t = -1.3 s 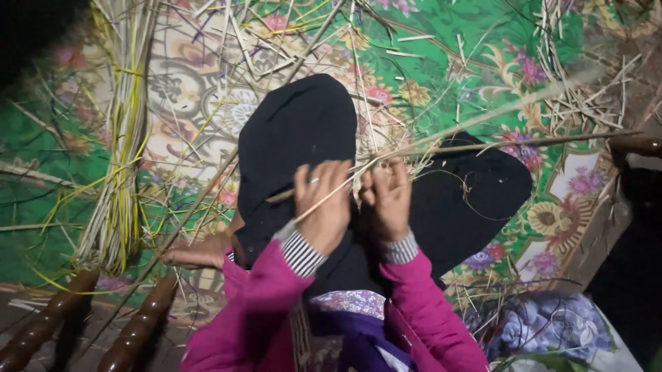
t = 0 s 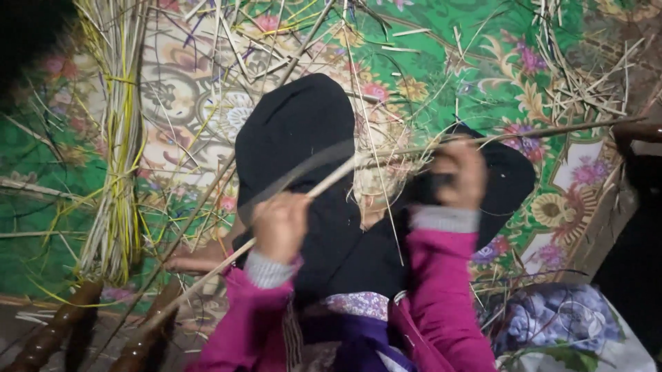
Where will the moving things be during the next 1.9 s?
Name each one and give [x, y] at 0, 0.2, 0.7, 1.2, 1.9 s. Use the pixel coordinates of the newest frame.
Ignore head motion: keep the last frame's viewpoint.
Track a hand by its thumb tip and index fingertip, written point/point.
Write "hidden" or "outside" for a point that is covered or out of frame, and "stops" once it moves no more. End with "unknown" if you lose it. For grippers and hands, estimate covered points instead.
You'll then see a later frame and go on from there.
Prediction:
long pale cane strip: [295, 205] [293, 204] [364, 171] [379, 162] [333, 195]
small dark knife: [434, 182] [425, 180] [398, 176] [368, 177] [383, 177]
left hand: [314, 198]/[313, 204] [322, 185]/[321, 185] [299, 215]/[306, 213] [331, 208]/[339, 206] [339, 194]/[344, 192]
right hand: [438, 145]/[437, 138] [395, 163]/[397, 151] [418, 149]/[418, 135] [374, 177]/[370, 160] [395, 169]/[396, 161]

